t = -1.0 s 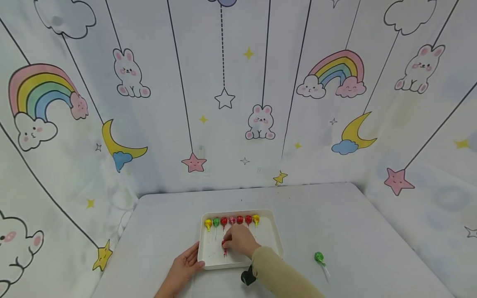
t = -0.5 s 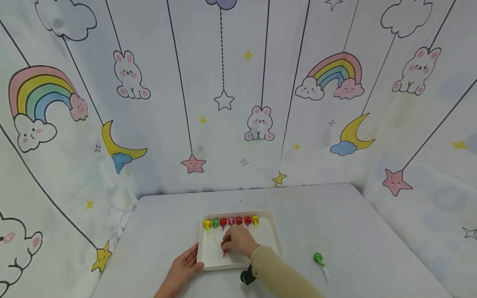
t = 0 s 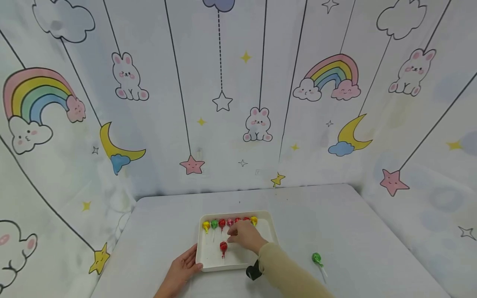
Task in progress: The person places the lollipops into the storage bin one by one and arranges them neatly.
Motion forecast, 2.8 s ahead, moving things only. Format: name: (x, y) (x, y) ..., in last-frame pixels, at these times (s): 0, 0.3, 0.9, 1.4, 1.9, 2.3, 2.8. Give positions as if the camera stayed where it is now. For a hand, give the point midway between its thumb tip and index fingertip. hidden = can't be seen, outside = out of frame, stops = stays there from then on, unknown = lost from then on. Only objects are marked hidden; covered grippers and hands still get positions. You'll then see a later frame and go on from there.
green lollipop: (317, 260) (317, 260) (317, 260) (318, 260) (317, 261) (317, 260) (280, 228)
right hand: (229, 240) (252, 229) (313, 236) (318, 256) (316, 260) (316, 258) (284, 228)

